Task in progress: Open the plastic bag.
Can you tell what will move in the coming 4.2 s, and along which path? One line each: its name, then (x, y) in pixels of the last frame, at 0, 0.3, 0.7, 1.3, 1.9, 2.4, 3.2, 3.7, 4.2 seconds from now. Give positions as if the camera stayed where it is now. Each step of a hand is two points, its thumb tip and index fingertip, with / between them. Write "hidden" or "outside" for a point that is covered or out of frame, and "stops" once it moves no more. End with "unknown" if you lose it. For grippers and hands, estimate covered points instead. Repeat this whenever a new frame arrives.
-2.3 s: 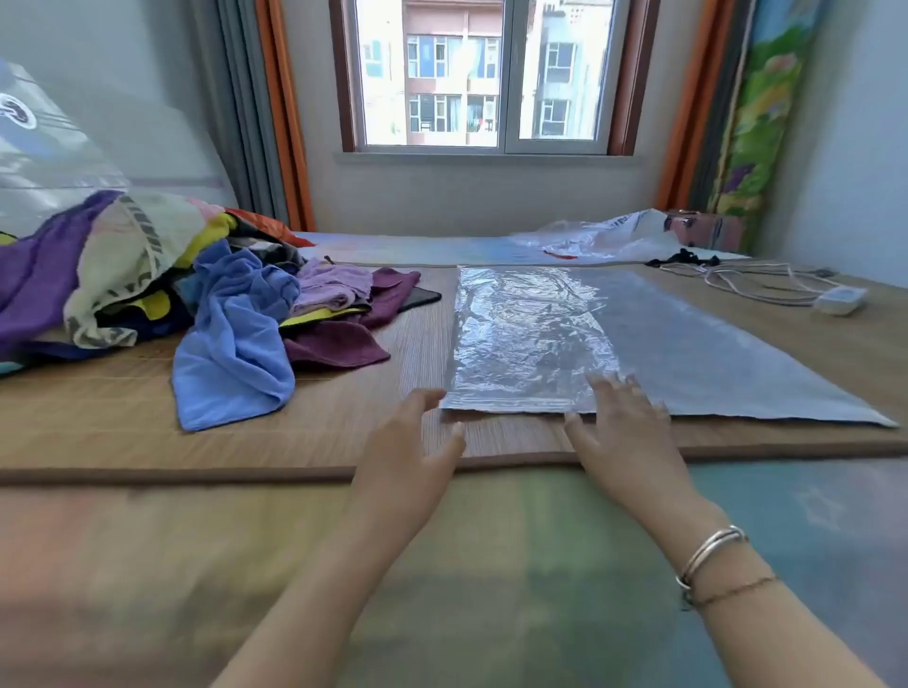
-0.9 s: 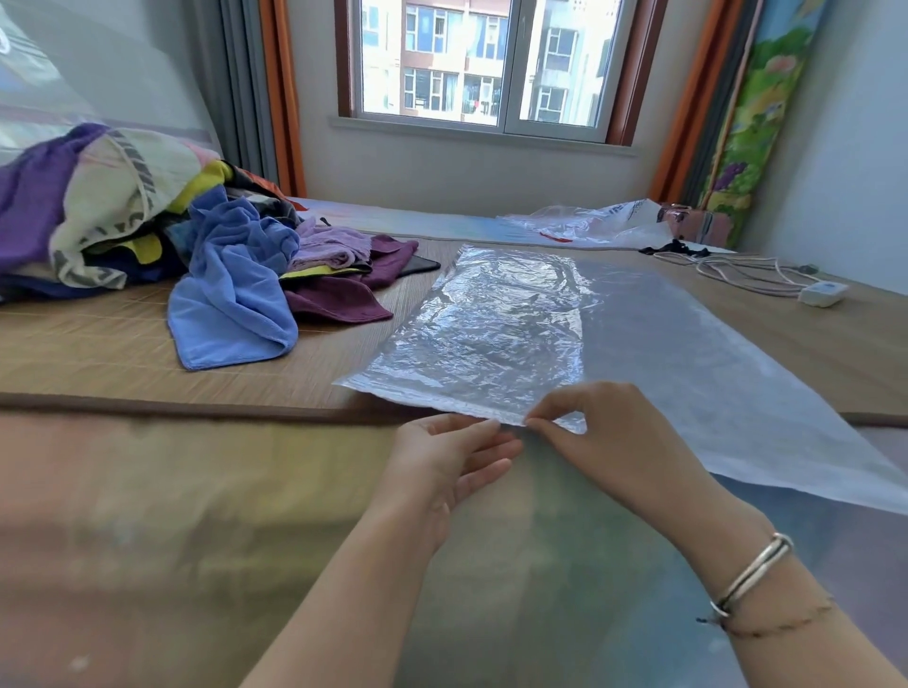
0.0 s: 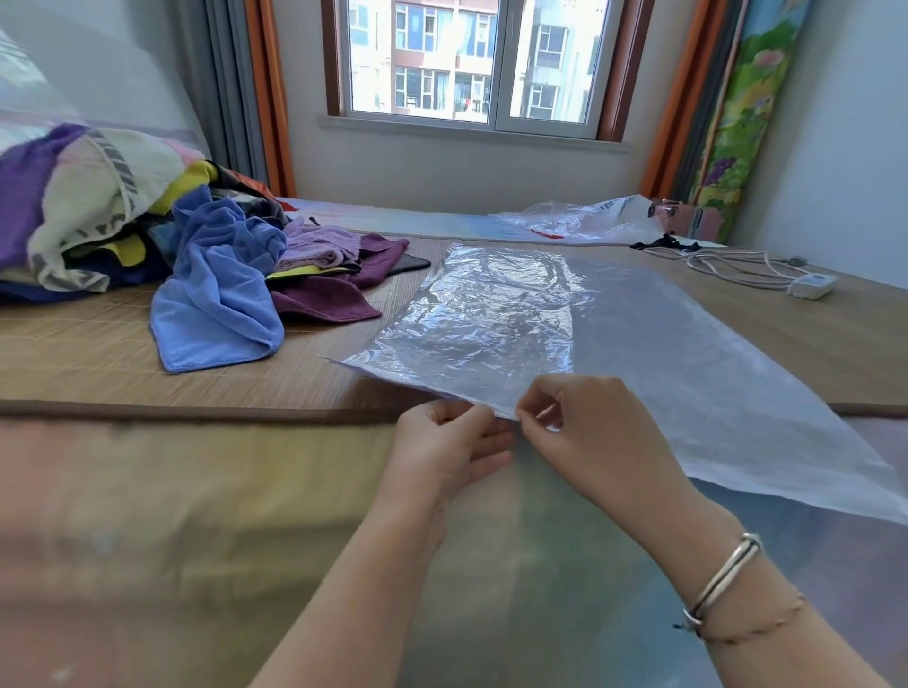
clear plastic zip bag: (610, 362) (611, 364) (611, 368) (622, 367) (634, 356) (615, 365) (608, 355) (535, 320) (469, 315)
left hand: (494, 412)/(501, 413) (501, 399)/(503, 410) (505, 417)/(500, 419) (498, 425)/(502, 435) (482, 416)/(470, 427) (459, 399)/(456, 414) (533, 421)/(518, 326) (510, 391)/(506, 334) (560, 334)/(546, 330)
right hand: (520, 411)/(517, 419) (515, 411)/(512, 419) (516, 414)/(515, 422) (503, 420)/(508, 429) (562, 351)/(566, 362) (547, 414)/(556, 387) (537, 431)/(562, 397) (652, 300)/(659, 317) (571, 270)/(573, 278)

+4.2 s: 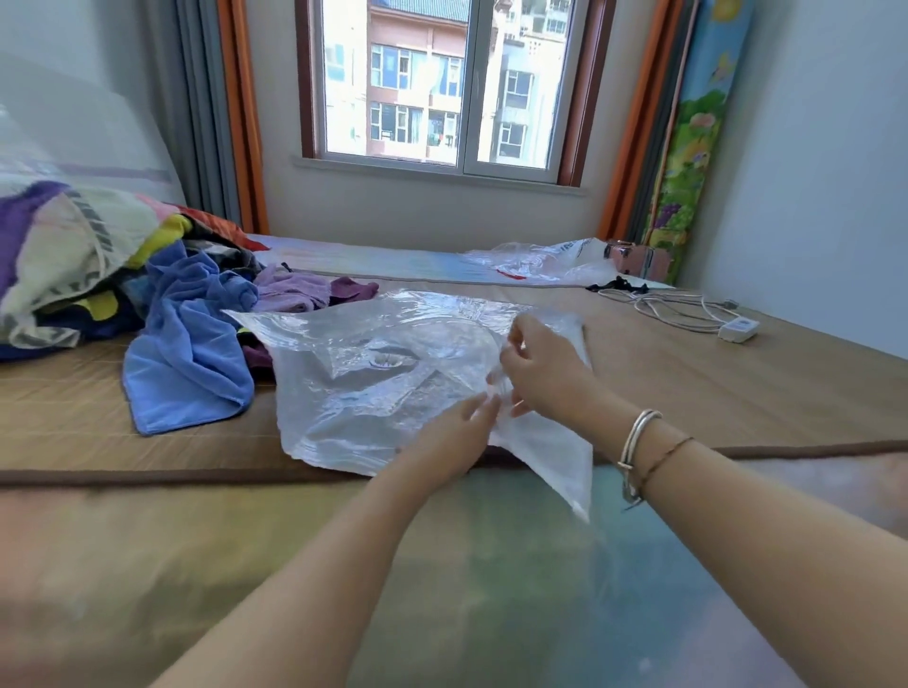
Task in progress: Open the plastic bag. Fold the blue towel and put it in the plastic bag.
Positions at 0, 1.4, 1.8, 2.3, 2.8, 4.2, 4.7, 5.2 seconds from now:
clear plastic zip bag: (426, 376) (472, 368) (496, 369) (492, 369) (530, 352) (534, 339) stops
blue towel: (189, 340) (189, 340) (189, 340) (189, 340) (189, 340) (196, 361) (288, 427) (294, 442)
left hand: (501, 397)/(493, 389) (279, 405)/(271, 410) (306, 393)/(305, 414) (315, 386)/(260, 339) (407, 324)/(399, 326) (168, 443)/(197, 406) (225, 451)/(236, 434) (237, 461)/(252, 434)
right hand: (509, 343)/(510, 351) (359, 400)/(349, 345) (398, 355)/(389, 342) (456, 369)/(434, 339) (508, 316)/(513, 283) (260, 394)/(257, 407) (382, 371)/(396, 368) (339, 477)/(349, 428)

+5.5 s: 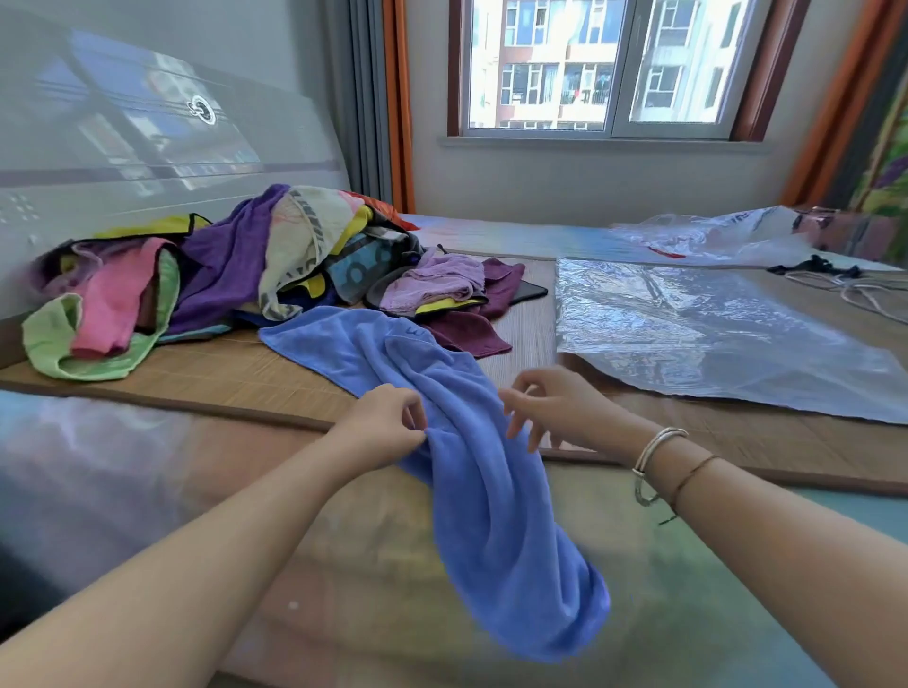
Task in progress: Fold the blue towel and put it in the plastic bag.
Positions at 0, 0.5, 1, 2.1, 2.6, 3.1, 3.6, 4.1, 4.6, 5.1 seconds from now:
blue towel: (465, 454) (460, 436) (485, 431) (469, 459) (433, 351) (427, 345) (423, 358) (417, 364) (412, 364) (409, 370)
left hand: (417, 429)/(419, 433) (408, 415)/(384, 425) (445, 407)/(436, 438) (279, 272)/(267, 272) (353, 309)/(299, 266) (448, 398)/(453, 392) (367, 389)/(381, 378) (518, 420)/(512, 410) (453, 382)/(451, 394) (499, 377)/(492, 408)
right hand: (497, 397)/(509, 414) (445, 359)/(445, 340) (505, 342)/(498, 346) (609, 265)/(623, 256) (506, 291)/(527, 256) (521, 404)/(519, 377) (515, 407)/(514, 398) (530, 426)/(536, 418) (534, 417)/(522, 421) (530, 428)/(523, 426)

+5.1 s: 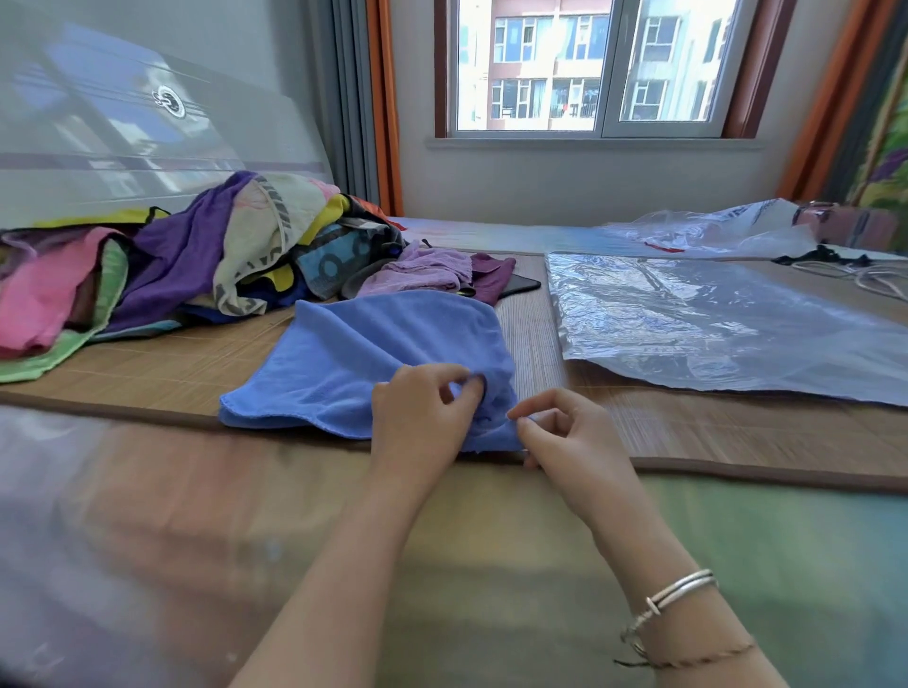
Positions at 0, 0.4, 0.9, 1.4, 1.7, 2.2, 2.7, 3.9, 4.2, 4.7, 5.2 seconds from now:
blue towel: (376, 362) (361, 366) (375, 363) (385, 351) (405, 348) (381, 372) (394, 377) (371, 378) (384, 368) (382, 367) (382, 383)
left hand: (481, 364)/(474, 403) (485, 363)/(482, 366) (463, 418)/(483, 414) (431, 410)/(421, 402) (348, 359)/(333, 367) (378, 488)/(381, 464) (251, 438)/(257, 424) (190, 208)/(203, 226) (259, 218)/(272, 220) (245, 320)/(252, 312) (228, 439)/(239, 419)
right hand: (521, 426)/(512, 423) (498, 392)/(461, 424) (524, 393)/(539, 396) (520, 383)/(517, 358) (510, 392)/(517, 358) (548, 364)/(547, 360) (570, 441)/(571, 420) (520, 206)/(512, 207) (507, 230)/(498, 215) (520, 301)/(520, 296) (540, 389)/(539, 371)

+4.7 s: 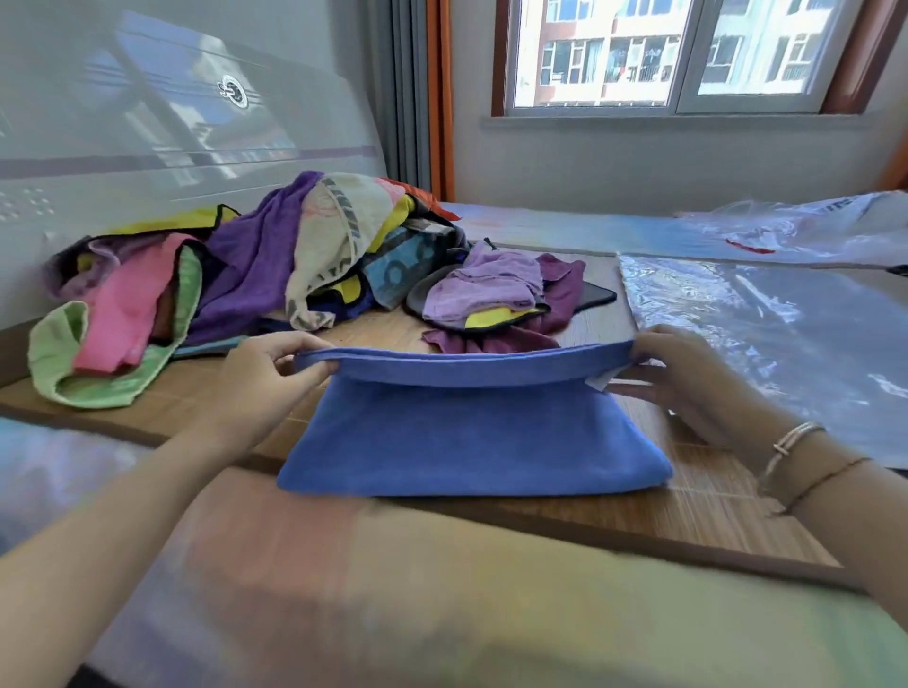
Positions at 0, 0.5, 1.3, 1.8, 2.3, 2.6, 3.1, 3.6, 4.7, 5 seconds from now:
clear plastic zip bag: (780, 348) (780, 348) (780, 348) (780, 348) (780, 348) (780, 348) (780, 348) (780, 348) (892, 396) (839, 382)
blue towel: (475, 421) (477, 451) (541, 537) (491, 543) (413, 535) (430, 527) (586, 485) outside outside (848, 495)
left hand: (333, 363)/(341, 357) (320, 497)/(334, 481) (381, 491)/(374, 431) (461, 435)/(451, 411) (346, 451)/(370, 489) (395, 488)/(355, 488) (554, 382)/(546, 341) (818, 456)/(800, 441) (737, 371)/(831, 377) (773, 423)/(829, 368)
right hand: (628, 350)/(632, 348) (649, 453)/(649, 434) (747, 491)/(794, 474) (565, 437)/(567, 407) (352, 458)/(372, 416) (406, 459)/(409, 407) (604, 395)/(621, 341) outside outside/(878, 391) (810, 381)/(787, 387)

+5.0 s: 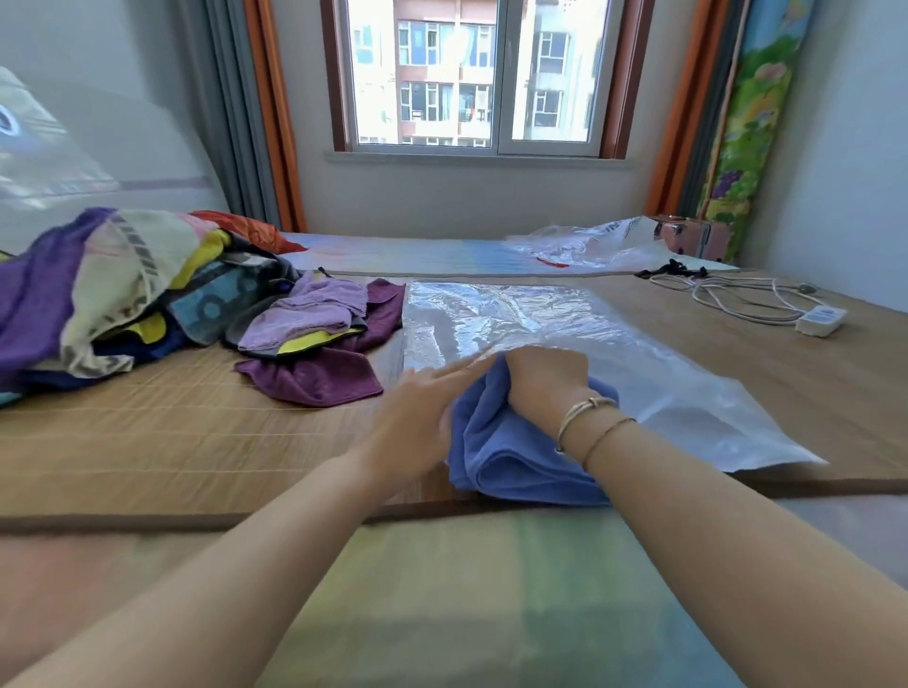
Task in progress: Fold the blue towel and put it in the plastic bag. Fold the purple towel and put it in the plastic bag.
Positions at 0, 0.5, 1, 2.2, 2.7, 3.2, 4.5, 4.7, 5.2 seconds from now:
clear plastic zip bag: (589, 362) (554, 368) (619, 394) (589, 373) (571, 387) (552, 355) (466, 348) stops
blue towel: (518, 440) (490, 387) (540, 398) (478, 360) (510, 344) stops
light purple towel: (305, 311) (305, 311) (305, 311) (305, 311) (305, 311) (305, 311) (305, 311) (244, 358) (258, 348)
dark plum towel: (325, 372) (325, 372) (325, 372) (325, 372) (325, 372) (325, 372) (309, 450) (317, 464) (317, 464)
yellow and gray cloth: (308, 340) (308, 340) (308, 340) (308, 340) (308, 340) (308, 340) (239, 411) (229, 397) (229, 397)
left hand: (460, 396)/(497, 351) (405, 402)/(437, 308) (454, 411)/(495, 309) (416, 384)/(451, 292) (382, 422)/(427, 333) (401, 445)/(441, 402) (216, 450)/(242, 408) (240, 445)/(275, 428) (286, 436)/(302, 412)
right hand: (513, 363)/(506, 370) (447, 428)/(445, 393) (492, 427)/(459, 386) (479, 397)/(485, 381) (433, 454)/(445, 423) (489, 435)/(497, 434) (277, 400)/(288, 458) (305, 381)/(315, 403) (304, 331)/(307, 360)

